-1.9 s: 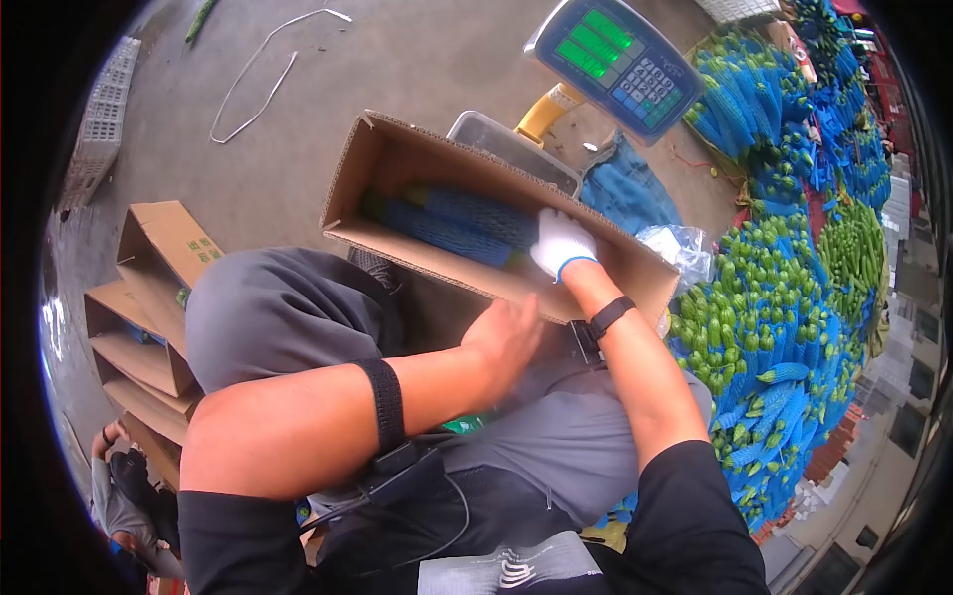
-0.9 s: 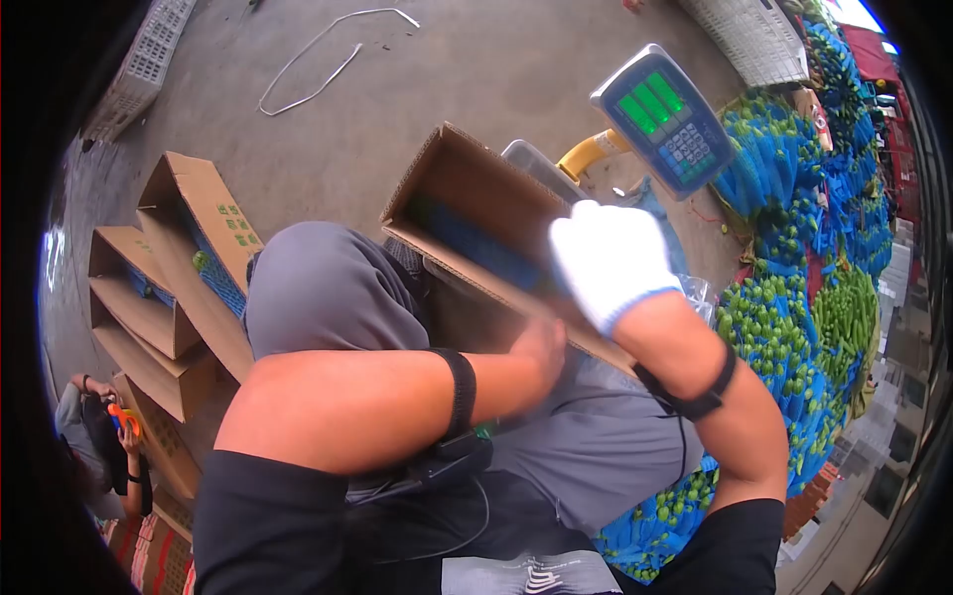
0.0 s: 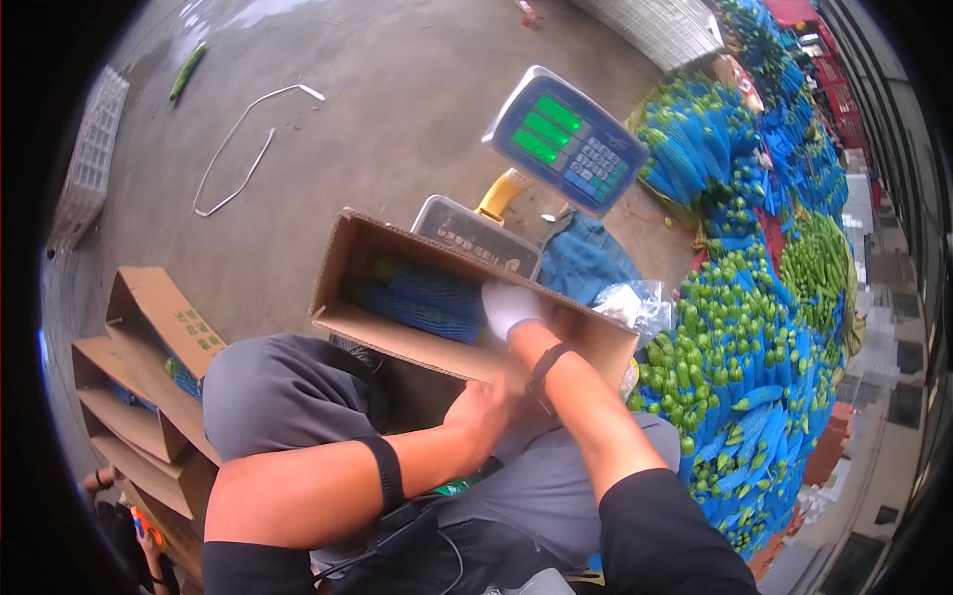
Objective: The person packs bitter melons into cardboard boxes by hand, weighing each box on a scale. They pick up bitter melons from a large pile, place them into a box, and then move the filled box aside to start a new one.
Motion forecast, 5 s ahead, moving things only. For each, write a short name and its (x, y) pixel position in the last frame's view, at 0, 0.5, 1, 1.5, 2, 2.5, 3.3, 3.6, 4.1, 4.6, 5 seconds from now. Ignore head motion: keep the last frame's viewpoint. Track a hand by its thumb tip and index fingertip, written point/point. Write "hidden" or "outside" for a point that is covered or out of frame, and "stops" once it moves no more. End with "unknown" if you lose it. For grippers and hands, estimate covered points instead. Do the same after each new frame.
left hand: (480, 434)/(491, 404) (484, 427)/(505, 390) (505, 420)/(529, 391) (507, 417)/(522, 389) (506, 417)/(524, 389) (508, 420)/(524, 391) (509, 416)/(523, 390) (517, 400)/(512, 387) (506, 410)/(517, 389) (497, 395)/(501, 384) (516, 409)/(541, 379)
right hand: (491, 298)/(492, 292) (538, 342)/(533, 328) (706, 391)/(715, 390) (736, 372)/(738, 368) (721, 374)/(721, 372) (709, 398)/(730, 398) (718, 384)/(730, 388) (721, 376)/(732, 375) (750, 390)/(753, 386) (731, 404)/(744, 399) (758, 440)/(774, 438)

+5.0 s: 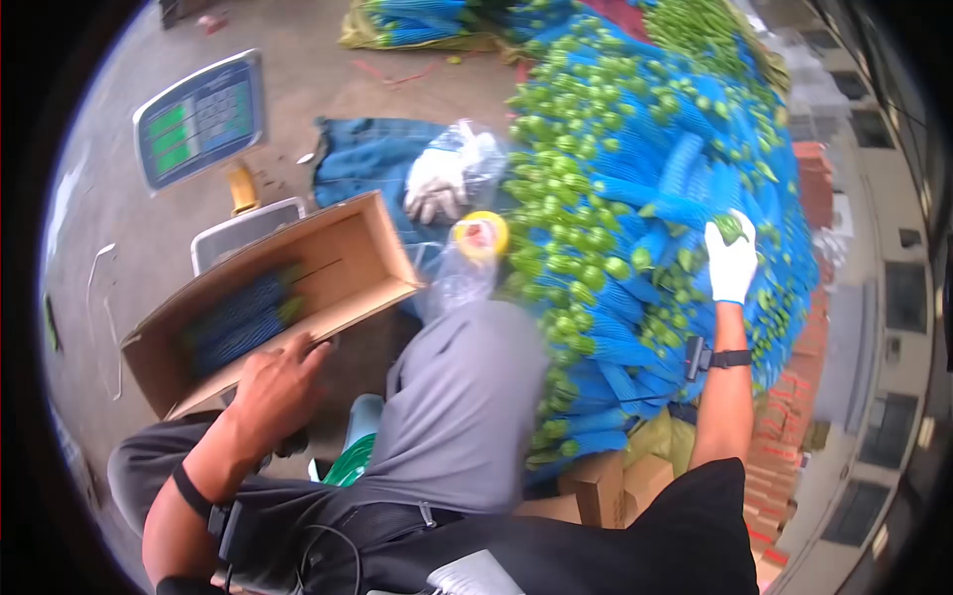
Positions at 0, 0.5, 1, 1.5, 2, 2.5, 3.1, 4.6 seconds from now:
bitter melon in blue net: (677, 208) (475, 239) (285, 303) (313, 291) (314, 291) (314, 291) hidden hidden
bitter melon in blue net: hidden hidden (649, 246) (649, 246) (653, 243) (672, 239) (274, 288) (230, 295)
left hand: (325, 392)/(327, 345) (318, 338)/(280, 214) (251, 345)/(245, 301) (278, 341)/(278, 302) (306, 348)/(308, 299) (315, 362)/(320, 301) (254, 342)/(244, 301) (304, 371)/(296, 323)
right hand: (711, 225)/(733, 211) (603, 225)/(584, 183) (543, 254)/(534, 230) (671, 279)/(684, 271) (644, 263)/(637, 251) (716, 251)/(737, 236) (410, 300)/(413, 247) (387, 308)/(385, 254)

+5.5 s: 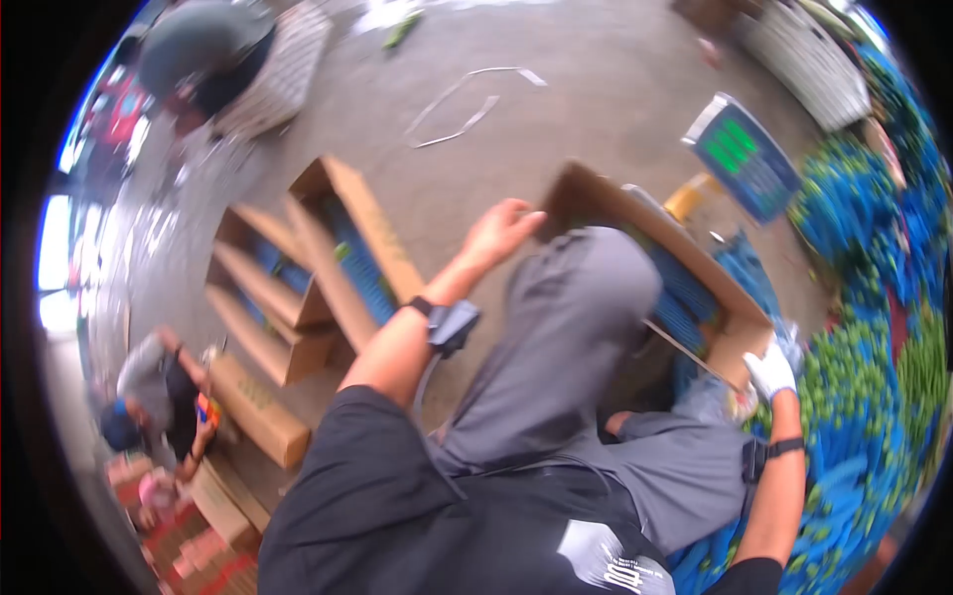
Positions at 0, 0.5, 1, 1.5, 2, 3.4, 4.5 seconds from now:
long cardboard box: (667, 275) (654, 244) (657, 279) (652, 269) (446, 269) (357, 220) (357, 220)
long cardboard box: hidden hidden hidden hidden hidden (542, 585) outside
left hand: (539, 216)/(521, 208) (427, 332)/(425, 326) (448, 276)/(445, 279) (522, 208)/(514, 199) (353, 349)/(350, 351) (634, 139)/(628, 121) (656, 213)/(657, 203)
right hand: (746, 355)/(763, 337) (753, 355)/(763, 337) (746, 357)/(763, 346) (738, 360)/(747, 367) (619, 241)/(623, 226) outside outside

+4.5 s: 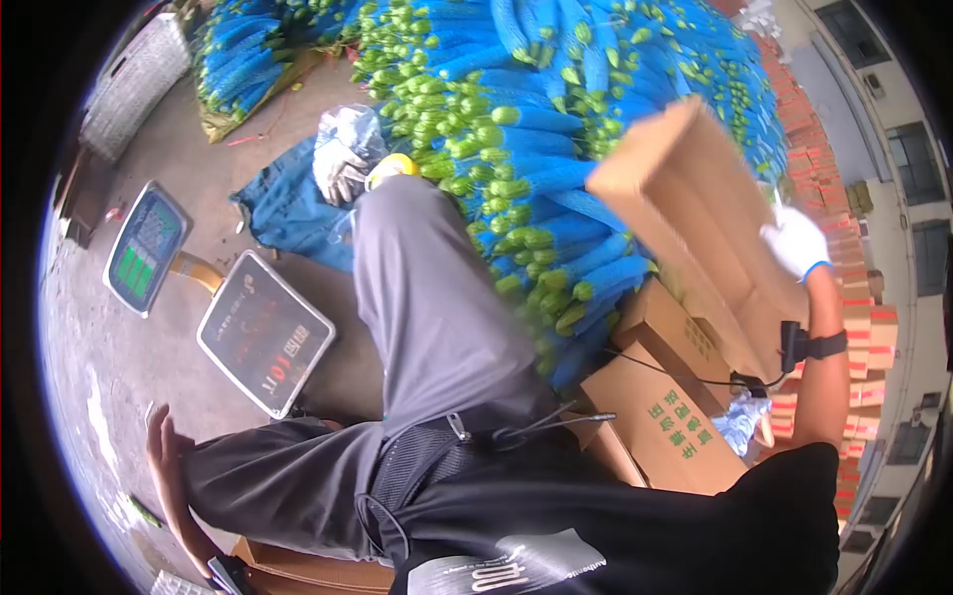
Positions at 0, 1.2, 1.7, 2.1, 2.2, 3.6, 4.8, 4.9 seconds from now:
long cardboard box: (707, 238) (264, 346) (254, 338) stops
pair of blue-netted bitter melons: hidden (542, 113) (542, 113) (530, 114) (522, 117) (359, 86) (284, 293) (289, 303)
left hand: (166, 420)/(166, 403) (189, 457)/(192, 452) (167, 403)/(154, 379) (255, 322)/(246, 278) (280, 303)/(278, 270) (276, 270)/(214, 197) (276, 324)/(261, 263) (286, 330)/(276, 271)
right hand: (764, 229)/(772, 211) (410, 149)/(412, 135) (530, 127)/(527, 104) (509, 122)/(507, 106) (494, 122)/(488, 90) (409, 28)/outside (333, 240)/(308, 229) (334, 245)/(307, 234)

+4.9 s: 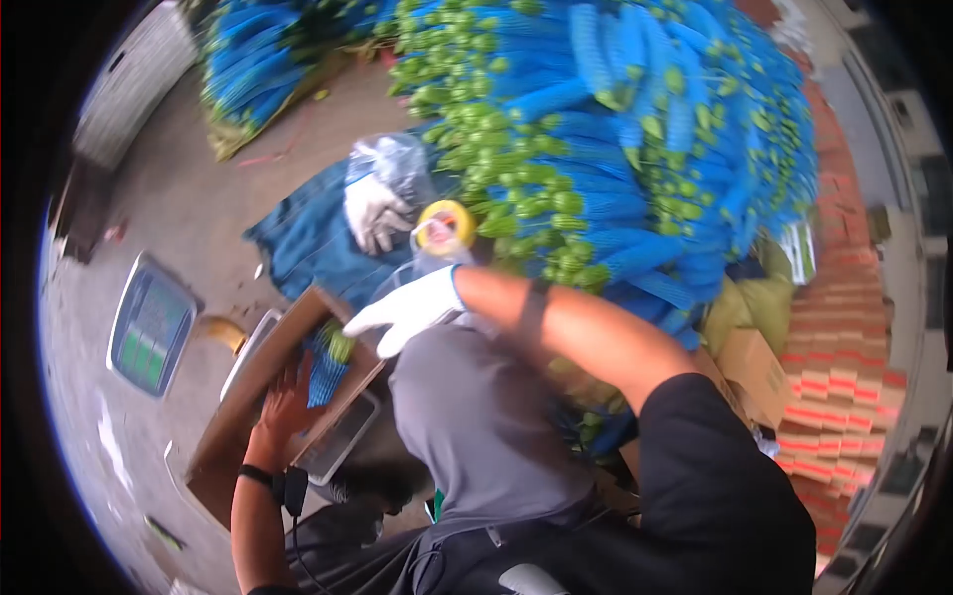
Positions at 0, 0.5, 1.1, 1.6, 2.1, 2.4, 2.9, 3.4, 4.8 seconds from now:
pair of blue-netted bitter melons: hidden hidden (600, 219) (574, 139) (252, 471) (251, 461) (258, 442) stops
left hand: (321, 409)/(304, 346) (320, 407)/(299, 357) (314, 447)/(297, 408) (360, 481)/(328, 444) (358, 468)/(338, 445) (371, 456)/(365, 434) (384, 458)/(358, 430) (378, 488)/(350, 459) (302, 467)/(282, 451)
right hand: (386, 363)/(345, 332) (528, 215)/(535, 174) (579, 228)/(563, 187) (549, 152)/(509, 16) (209, 544)/(176, 510) (244, 519)/(220, 486) (266, 541)/(225, 509) (384, 374)/(362, 338) (377, 402)/(362, 372)

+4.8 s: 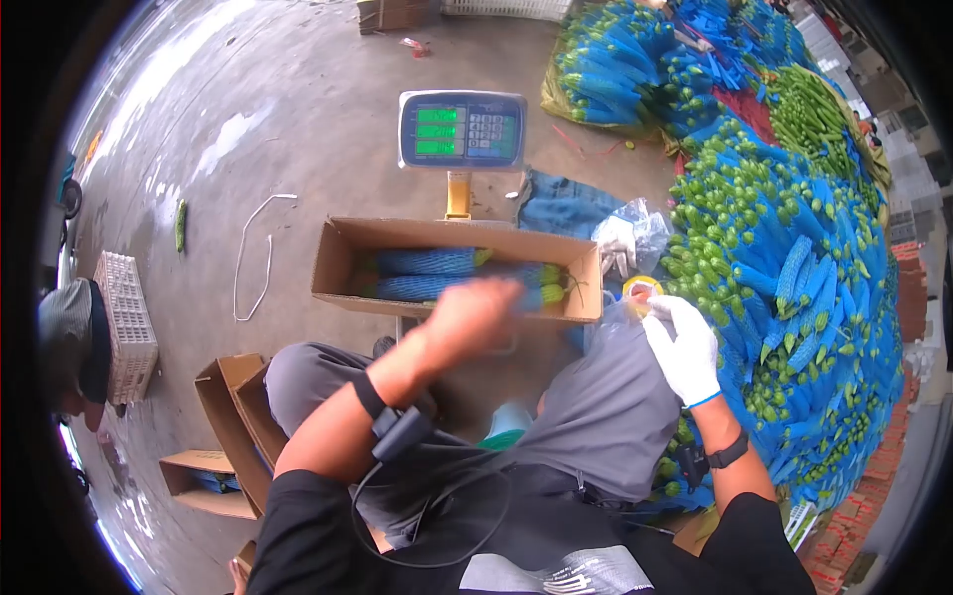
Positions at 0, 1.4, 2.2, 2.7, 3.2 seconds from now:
pair of blue-netted bitter melons: (421, 275) (445, 278) hidden hidden hidden
bitter melon in blue net: hidden (448, 296) (477, 271) (706, 364) (685, 352)
left hand: (512, 316)/(513, 294) (404, 308)/(407, 281) (443, 292)/(440, 259) (703, 388)/(678, 330) (684, 379)/(657, 326)
right hand: (649, 324)/(657, 304) (679, 322)/(679, 308) (724, 380)/(732, 369) (667, 468)/(675, 463) (709, 454)/(717, 445)

